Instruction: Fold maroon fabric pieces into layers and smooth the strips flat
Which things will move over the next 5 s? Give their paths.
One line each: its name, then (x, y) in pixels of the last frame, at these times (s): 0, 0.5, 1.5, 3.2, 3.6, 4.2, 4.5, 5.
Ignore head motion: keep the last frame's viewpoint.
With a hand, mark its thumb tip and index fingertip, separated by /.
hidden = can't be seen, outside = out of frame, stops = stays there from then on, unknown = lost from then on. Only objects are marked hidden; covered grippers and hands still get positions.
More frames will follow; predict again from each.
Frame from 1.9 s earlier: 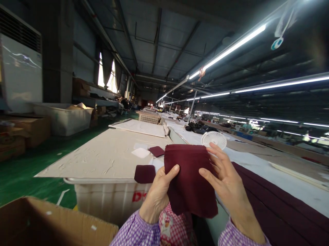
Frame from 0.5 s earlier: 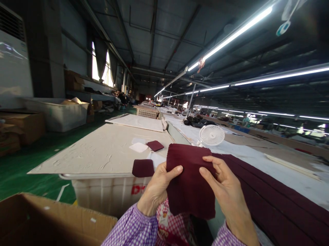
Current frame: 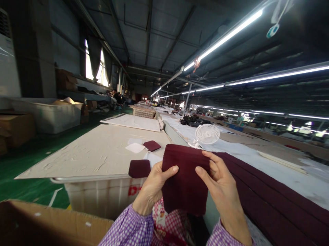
stack of maroon fabric pieces: (186, 180) (188, 180) (182, 184) outside outside outside outside outside
left hand: (180, 167)/(182, 163) (182, 169)/(183, 167) (165, 155)/(172, 154) (186, 165)/(182, 157) (208, 183)/(205, 176) outside outside outside
right hand: (197, 165)/(202, 152) (200, 167)/(205, 155) (191, 174)/(192, 175) (308, 190)/(321, 208) outside outside outside outside

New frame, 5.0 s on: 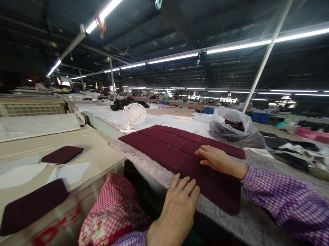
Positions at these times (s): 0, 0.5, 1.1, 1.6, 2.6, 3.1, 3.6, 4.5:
left hand: (190, 200)/(201, 188) (193, 199)/(202, 188) (192, 198)/(202, 190) (208, 218)/(207, 194) (202, 208)/(205, 191) (205, 210)/(206, 193) (211, 207)/(209, 193) (214, 208)/(211, 194)
right hand: (200, 160)/(197, 157) (191, 167)/(185, 163) (197, 165)/(198, 161) (204, 167)/(214, 163) (205, 168)/(201, 164) (209, 171)/(205, 164) (208, 170)/(203, 163) (205, 169)/(206, 165)

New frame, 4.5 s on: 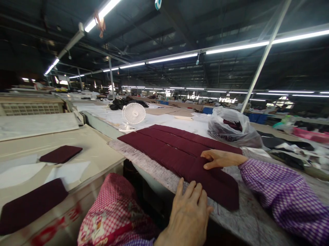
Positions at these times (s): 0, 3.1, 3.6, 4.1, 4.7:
stack of maroon fabric pieces: (33, 205) (33, 205) (33, 203) (58, 198) (97, 190)
left hand: (211, 205)/(208, 192) (240, 244)/(236, 192) (41, 186)/(32, 185) unknown

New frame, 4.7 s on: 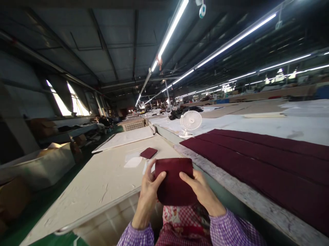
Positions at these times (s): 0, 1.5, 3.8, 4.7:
stack of maroon fabric pieces: (175, 181) (172, 170) (171, 160) (172, 175)
left hand: (164, 171)/(158, 159) (164, 167)/(161, 163) (159, 160)/(154, 156) (165, 165)/(167, 162)
right hand: (179, 174)/(173, 170) (183, 168)/(180, 167) (193, 169)/(176, 153) (174, 171)/(174, 168)

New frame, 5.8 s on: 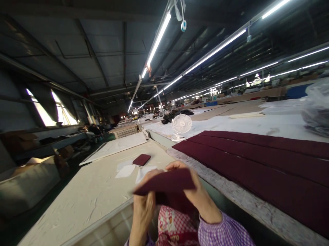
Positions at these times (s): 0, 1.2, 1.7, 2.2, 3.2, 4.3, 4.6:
stack of maroon fabric pieces: (167, 186) (148, 184) (178, 194) (160, 185) (169, 185) (162, 188) (163, 186)
right hand: (168, 180)/(162, 174) (167, 184)/(161, 175) (173, 171)/(167, 172) (171, 173)/(165, 172) (171, 169)/(173, 157) (174, 181)/(177, 171) (174, 181)/(179, 176)

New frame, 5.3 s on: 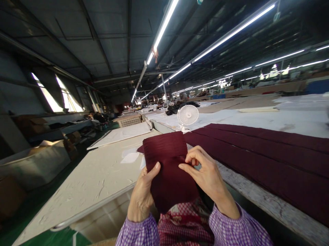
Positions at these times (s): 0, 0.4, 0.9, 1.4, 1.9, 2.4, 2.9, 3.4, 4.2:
stack of maroon fabric pieces: (170, 170) (170, 171) (170, 171) (168, 169) (170, 170) (172, 171) (175, 173) (176, 175) (172, 172)
left hand: (163, 163)/(164, 160) (163, 164)/(164, 159) (164, 164)/(165, 159) (162, 162)/(162, 158) (165, 164)/(165, 157) (167, 164)/(166, 157) (169, 166)/(167, 158) (171, 170)/(170, 161) (167, 166)/(166, 158)
right hand: (182, 163)/(188, 165) (182, 164)/(180, 159) (181, 164)/(180, 161) (178, 163)/(182, 163) (179, 165)/(182, 165) (182, 166)/(185, 167) (187, 171)/(186, 167) (185, 168)/(185, 155) (181, 163)/(187, 168)

